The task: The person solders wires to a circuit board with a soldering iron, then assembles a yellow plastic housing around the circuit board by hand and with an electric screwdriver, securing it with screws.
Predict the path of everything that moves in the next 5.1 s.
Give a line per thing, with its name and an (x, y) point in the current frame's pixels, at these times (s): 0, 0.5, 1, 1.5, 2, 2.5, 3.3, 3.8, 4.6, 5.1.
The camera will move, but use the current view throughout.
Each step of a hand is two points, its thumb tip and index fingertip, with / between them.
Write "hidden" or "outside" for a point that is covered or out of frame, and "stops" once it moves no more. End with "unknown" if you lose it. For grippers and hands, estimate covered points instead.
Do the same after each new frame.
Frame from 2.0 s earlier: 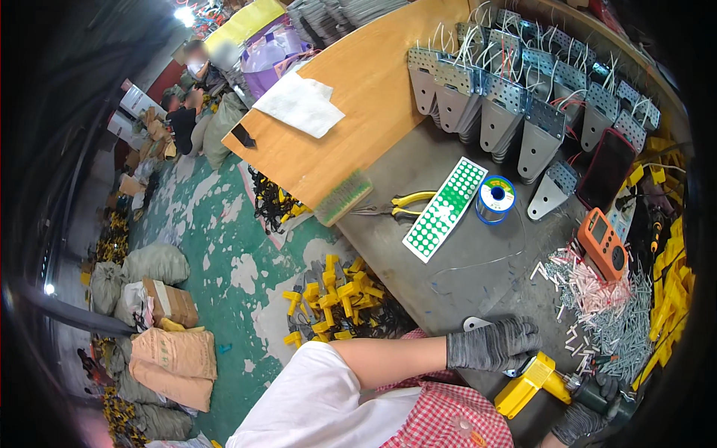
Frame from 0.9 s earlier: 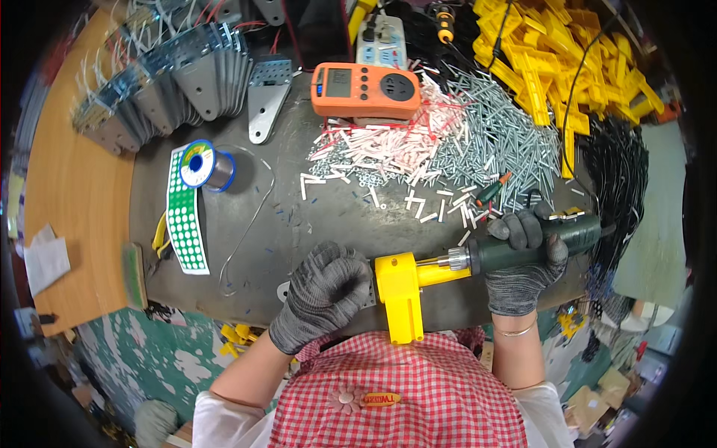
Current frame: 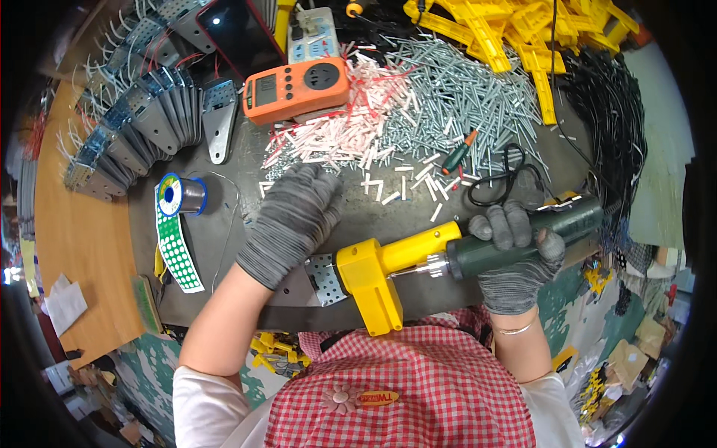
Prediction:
yellow housing assembly with metal plate and cord: (367, 273) (362, 276) (366, 272) (367, 273) (363, 272) (360, 273) (356, 268) (265, 277) (242, 270) (242, 270)
dark green electric screwdriver: (520, 241) (497, 243) (492, 246) (490, 248) (498, 245) (499, 244) (594, 161) (582, 181) stops
left hand: (332, 200)/(334, 187) (317, 288)/(304, 280) (338, 305)/(330, 294) (340, 307)/(334, 299) (343, 305)/(335, 298) (336, 300)/(325, 293) (360, 322)/(373, 316) (231, 303)/(216, 270) (185, 260)/(157, 248) (189, 259)/(179, 241)
right hand: (551, 233)/(537, 206) (536, 234)/(527, 195) (539, 233)/(523, 195) (537, 238)/(522, 202) (539, 236)/(525, 205) (535, 239)/(519, 211) (577, 176)/(593, 165) (437, 150)/(429, 143) (273, 172)/(273, 150) (198, 230)/(207, 211)

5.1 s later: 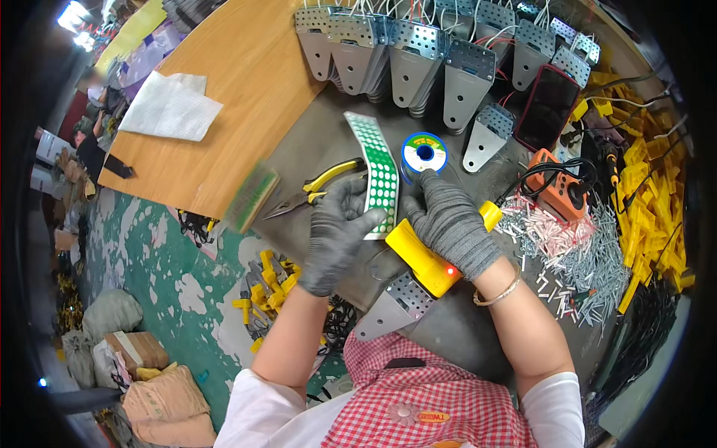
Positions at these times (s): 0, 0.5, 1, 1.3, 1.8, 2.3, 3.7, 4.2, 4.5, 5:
yellow housing assembly with metal plate and cord: (429, 263) (429, 263) (429, 263) (429, 263) (441, 275) (343, 324) hidden hidden hidden hidden
green dot sticker sheet: (378, 174) (355, 175) (373, 164) (391, 162) (362, 151) (362, 179) stops
perforated metal plate with red wires: (488, 137) (488, 137) (488, 137) (488, 137) (488, 137) (488, 137) (488, 133) (516, 349) (489, 328) (496, 324)
left hand: (381, 215)/(370, 187) (380, 223)/(380, 199) (389, 219)/(390, 203) (387, 216)/(390, 200) (441, 220)/(425, 163) (349, 377)/(356, 354) (481, 149)/(460, 99) (481, 351)/(524, 322) (505, 355)/(527, 330) (514, 349)/(536, 314)
right hand: (408, 199)/(421, 191) (397, 213)/(399, 197) (406, 215)/(410, 201) (429, 212)/(432, 199) (586, 192)/(599, 180) (561, 304)/(557, 288) (589, 192)/(594, 176) (545, 338)/(538, 332) (543, 356)/(544, 344) (530, 350)/(559, 314)

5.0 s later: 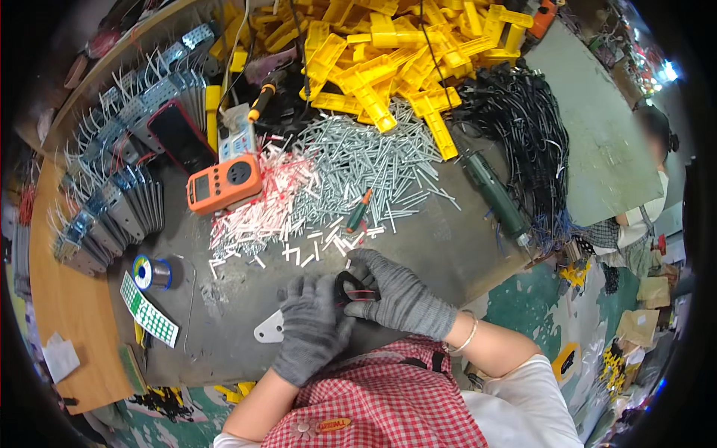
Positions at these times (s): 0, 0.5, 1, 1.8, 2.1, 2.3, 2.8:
perforated metal plate with red wires: (280, 325) (274, 327) (268, 326) (301, 323) stops
black plastic collar: (346, 288) hidden hidden (322, 315) stops
yellow plastic housing half: (338, 103) (338, 103) (334, 95) (332, 180) (306, 253) (302, 267) (302, 265)
left hand: (349, 313)/(331, 273) (344, 331)/(339, 299) (345, 341)/(343, 307) (329, 212)/(320, 180) (310, 273)/(297, 246) (305, 287)/(290, 258) (307, 285)/(294, 261)
right hand: (343, 311)/(351, 251) (367, 165)/(382, 141) (362, 106)/(355, 96) (398, 215)/(396, 201) (397, 222)/(399, 220) (393, 225)/(394, 218) (377, 223)/(378, 211)

